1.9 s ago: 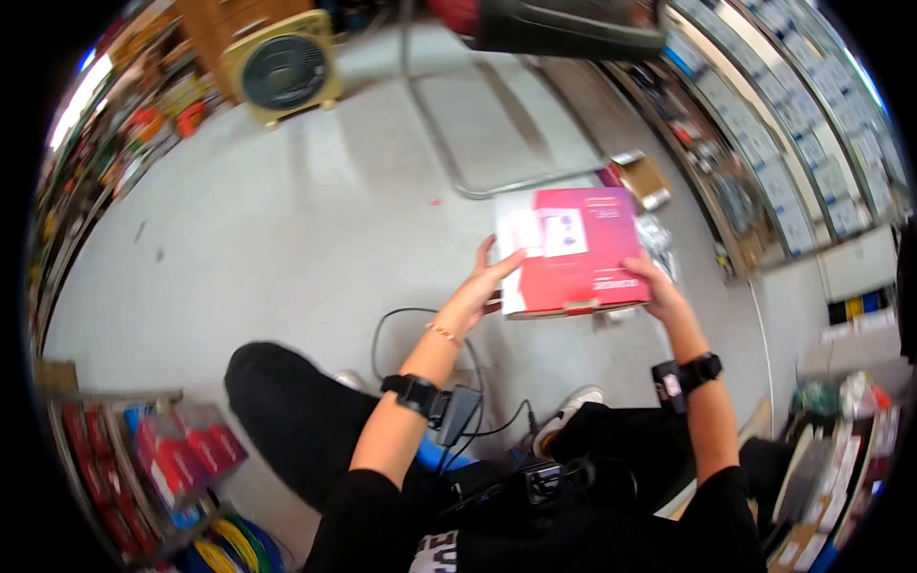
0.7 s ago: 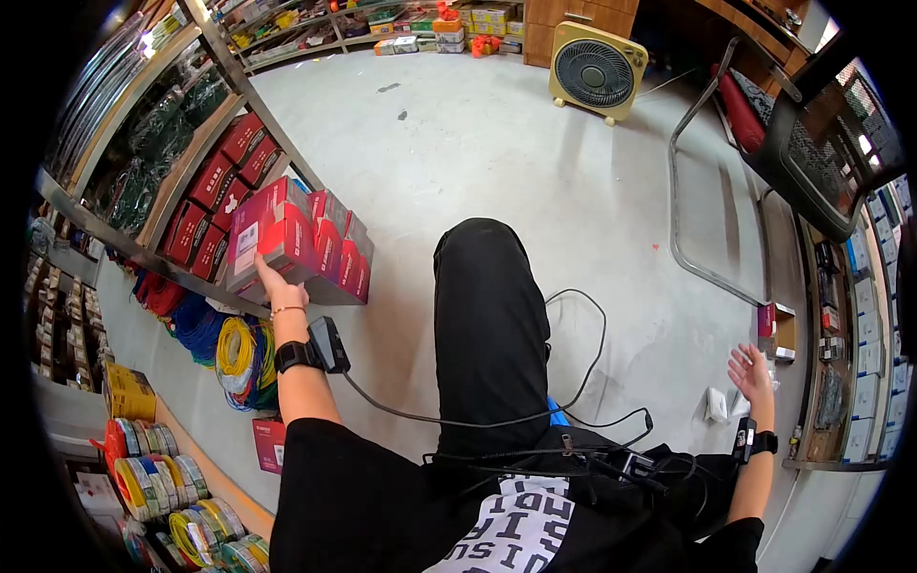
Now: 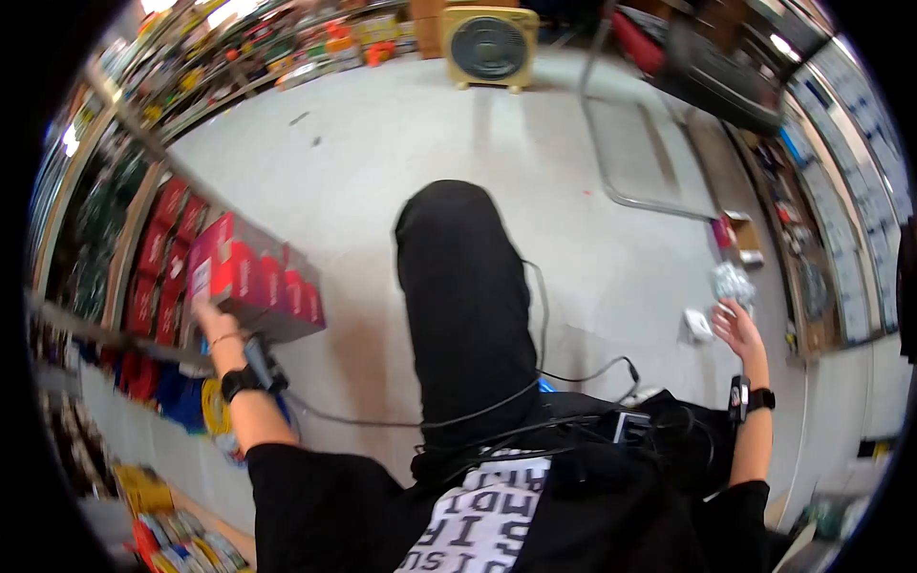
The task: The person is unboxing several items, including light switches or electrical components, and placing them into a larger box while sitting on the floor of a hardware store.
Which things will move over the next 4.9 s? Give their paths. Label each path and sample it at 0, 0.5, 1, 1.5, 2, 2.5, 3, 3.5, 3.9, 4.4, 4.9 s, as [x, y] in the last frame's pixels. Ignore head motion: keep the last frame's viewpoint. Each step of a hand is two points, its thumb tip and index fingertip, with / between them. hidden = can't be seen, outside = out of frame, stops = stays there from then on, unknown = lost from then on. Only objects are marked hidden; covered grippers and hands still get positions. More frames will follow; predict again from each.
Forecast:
closed pink product box: [229, 264] hidden hidden hidden hidden [254, 250] stops
open cardboard switch box: [738, 236] [738, 236] [738, 236] [738, 236] [724, 228] [653, 280] [641, 323] stops
white switch in clear bag: [696, 325] [696, 325] [696, 325] [696, 325] [696, 325] [696, 325] [696, 325] [696, 325] [725, 298] [715, 229] [707, 256]
left hand: [198, 292]/[213, 297] [381, 66]/[377, 62] [624, 165]/[619, 166] [583, 197]/[569, 189] [629, 200]/[628, 189] [638, 227]/[635, 218] [640, 201]/[644, 194] [660, 198]/[657, 207] [702, 224]/[696, 231] [733, 221]/[724, 227] [719, 253]/[705, 255]
right hand: [729, 301]/[719, 300] [746, 365]/[756, 364] [726, 294]/[733, 287] [727, 267]/[736, 260] [715, 257]/[725, 253] [640, 346]/[645, 330] [695, 359]/[696, 360] [693, 328]/[691, 331] [745, 288]/[736, 293] [780, 278]/[755, 260] [754, 269]/[763, 243]

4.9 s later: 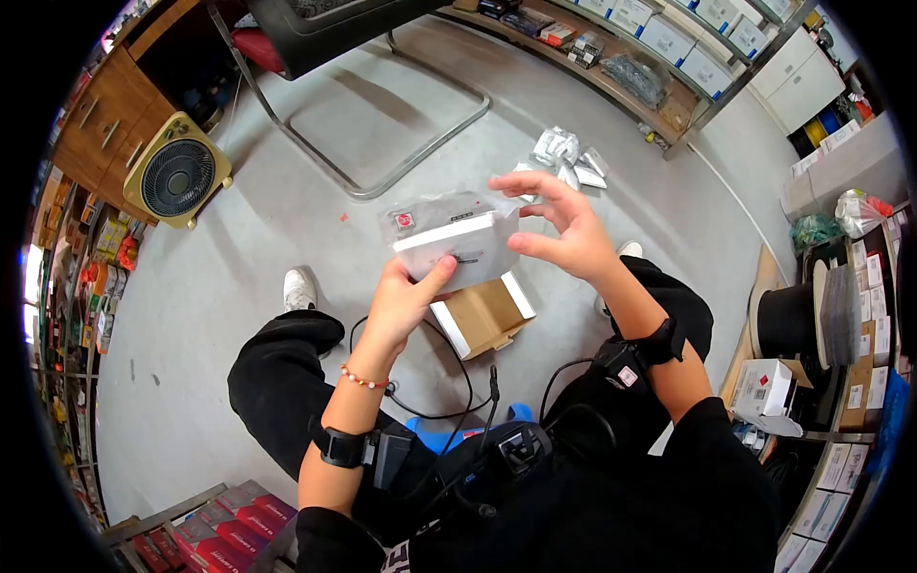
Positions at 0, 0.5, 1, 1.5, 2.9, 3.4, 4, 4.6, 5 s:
white switch in clear bag: [454, 244] [478, 257] [484, 262] [488, 271] [443, 279] [456, 281] [457, 269] [460, 270] [477, 276]
left hand: [452, 255]/[448, 249] [470, 269]/[454, 236] [468, 261]/[465, 235] [463, 258]/[471, 254] [446, 251]/[449, 262] [461, 270]/[461, 279] [443, 253]/[434, 273] [453, 256]/[437, 252] [463, 268]/[447, 251]
right hand: [511, 243]/[503, 180] [495, 215]/[492, 215] [498, 216]/[494, 215] [499, 224]/[496, 224] [474, 264]/[456, 270] [469, 275]/[452, 272] [471, 261]/[455, 257] [465, 263]/[452, 255] [465, 273]/[457, 256]

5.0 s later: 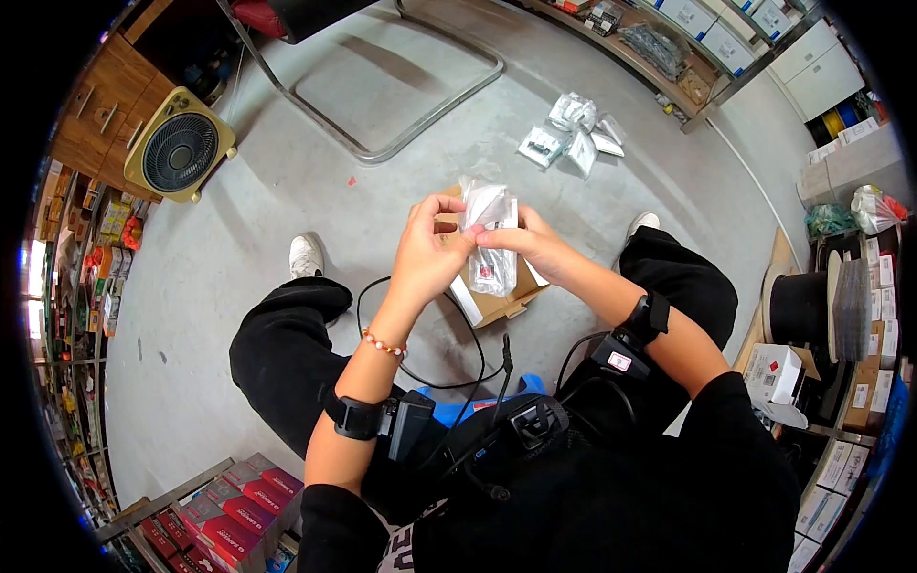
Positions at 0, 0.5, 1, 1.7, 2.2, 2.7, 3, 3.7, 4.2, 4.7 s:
open cardboard switch box: [507, 294] [507, 294] [507, 294] [507, 294] [507, 294] [507, 294] [507, 294] [507, 294] [507, 294] [466, 236]
white switch in clear bag: [491, 239] [489, 236] [484, 237] [474, 229] [470, 239] [474, 236] [471, 238] [472, 243] [495, 254] [490, 268]
left hand: [477, 230]/[460, 212] [477, 223]/[462, 221] [460, 224]/[457, 225] [467, 209]/[456, 219] [457, 210]/[449, 222] [452, 204]/[455, 221] [445, 196]/[450, 214] [460, 202]/[477, 209] [443, 229]/[436, 227] [462, 278]/[439, 276]
right hand: [480, 235]/[471, 217] [475, 251]/[488, 216] [478, 255]/[485, 199] [483, 263]/[489, 190] [468, 280]/[479, 199] [470, 277]/[479, 191] [472, 276]/[474, 194] [468, 277]/[472, 192] [480, 252]/[482, 228] [479, 281]/[501, 248]

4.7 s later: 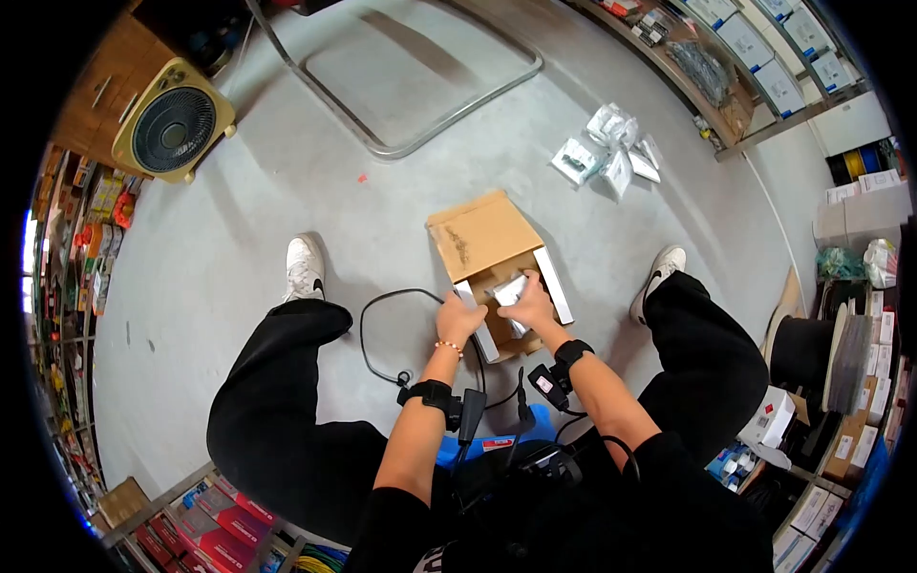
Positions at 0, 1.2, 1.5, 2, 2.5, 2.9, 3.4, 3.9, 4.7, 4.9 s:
open cardboard switch box: [500, 279] [513, 283] [518, 300] stops
white switch in clear bag: [512, 298] [476, 293] [486, 310] stops
white switch in teal-topped bag: [576, 160] [576, 160] [576, 160] [576, 160] [576, 160] [567, 133] [542, 314] [567, 274] [545, 273] [511, 250]
left hand: [482, 309]/[455, 301] [477, 311]/[469, 288] [438, 275]/[419, 252] [335, 254]/[337, 234] [334, 268]/[331, 244] [388, 277]/[371, 237] [544, 374]/[535, 273] [557, 349]/[563, 306] [547, 335]/[548, 303] [516, 315]/[521, 285]
right hand: [499, 312]/[526, 276] [472, 300]/[484, 278] [511, 282]/[517, 284] [593, 220]/[598, 190] [573, 190]/[582, 180] [592, 119]/[578, 111] [794, 398]/[621, 294] [666, 297]/[646, 254] [618, 311]/[588, 283] [542, 264]/[538, 250]

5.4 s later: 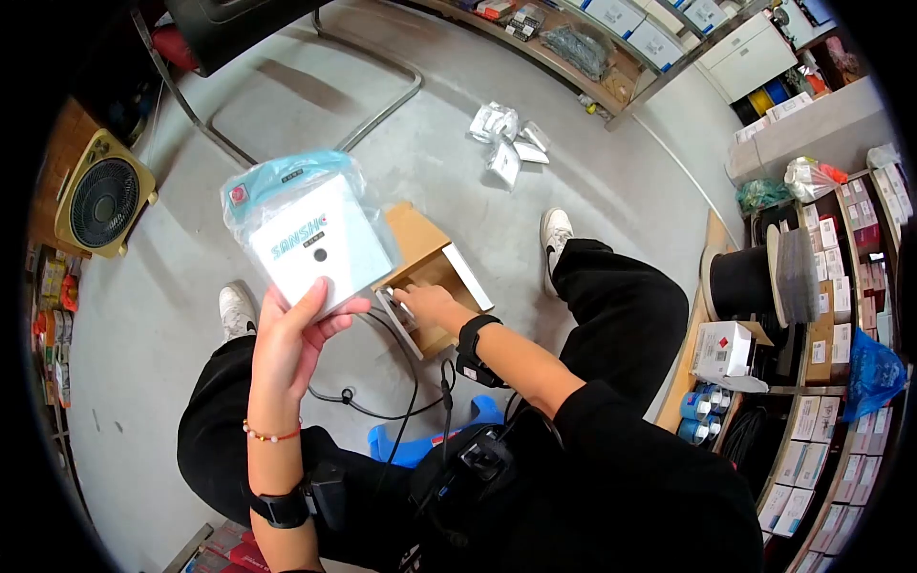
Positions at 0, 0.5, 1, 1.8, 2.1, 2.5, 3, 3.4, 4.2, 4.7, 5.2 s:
white switch in clear bag: [400, 307] [392, 297] [421, 282] [477, 250] [476, 252] [454, 264] [416, 298] [424, 298] hidden hidden hidden
white switch in teal-topped bag: [311, 235] [314, 232] [320, 212] [347, 227] [352, 230] [346, 229] [311, 216] [283, 215] [285, 219] [295, 218] [304, 221]
left hand: [318, 275]/[329, 261] [323, 281]/[332, 262] [330, 254]/[337, 234] [356, 270]/[364, 254] [357, 272]/[366, 258] [352, 270]/[360, 255] [312, 272]/[326, 249] [269, 278]/[289, 252] [271, 283]/[289, 256] [289, 269]/[303, 247] [301, 274]/[316, 251]
right hand: [416, 318]/[396, 300] [408, 314]/[405, 313] [425, 265]/[420, 260] [491, 204]/[496, 205] [489, 209]/[486, 208] [464, 252]/[462, 243] [431, 291]/[426, 285] [442, 293]/[440, 294] [426, 317]/[404, 298] [418, 335]/[397, 314] [420, 312]/[419, 309]

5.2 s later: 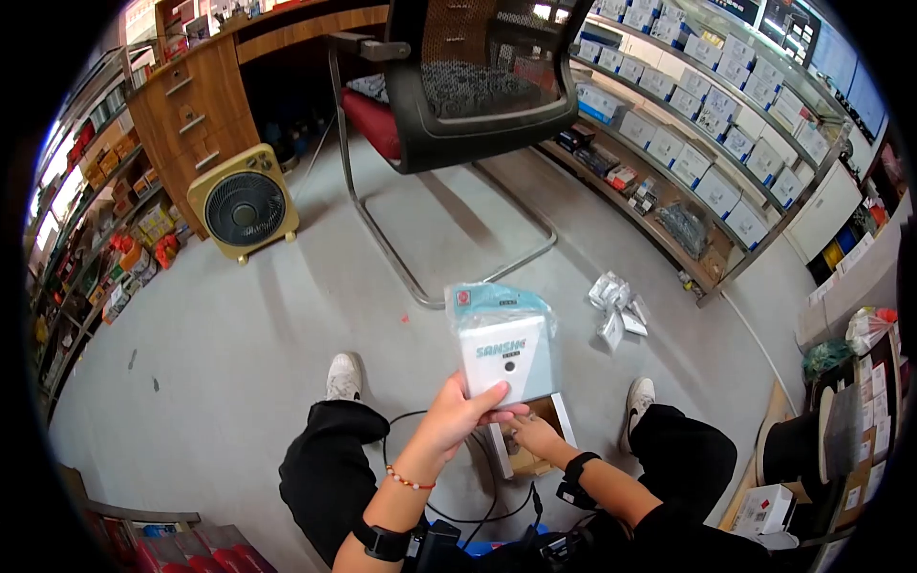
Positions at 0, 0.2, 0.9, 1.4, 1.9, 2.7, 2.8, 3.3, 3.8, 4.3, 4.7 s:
open cardboard switch box: [530, 437] [530, 437] [530, 437] [530, 437] [530, 437] [530, 437] [530, 437] [530, 437] [530, 435] [645, 419] [627, 431]
white switch in clear bag: hidden [527, 450] [593, 441] [597, 446] [586, 446] [582, 449] [590, 442] [591, 449] [541, 403] [492, 383] [488, 392]
white switch in teal-topped bag: [504, 345] [509, 346] [562, 393] [569, 413] [590, 402] [581, 421] [598, 422] [603, 427] [543, 378] [497, 341] [494, 345]
left hand: [507, 382]/[509, 369] [509, 383]/[512, 370] [534, 425]/[539, 397] [544, 445]/[563, 412] [556, 450]/[572, 422] [562, 434]/[566, 425] [566, 437]/[571, 429] [566, 436]/[568, 428] [515, 386]/[510, 379] [473, 355]/[467, 354] [467, 352]/[460, 353]
right hand: [519, 438]/[518, 436] [539, 442]/[527, 438] [616, 429]/[619, 424] [609, 426]/[607, 419] [612, 411]/[604, 409] [584, 423]/[578, 424] [591, 403]/[583, 412] [602, 398]/[587, 424] [561, 431]/[561, 426] [627, 390]/[618, 370] [612, 404]/[596, 385]

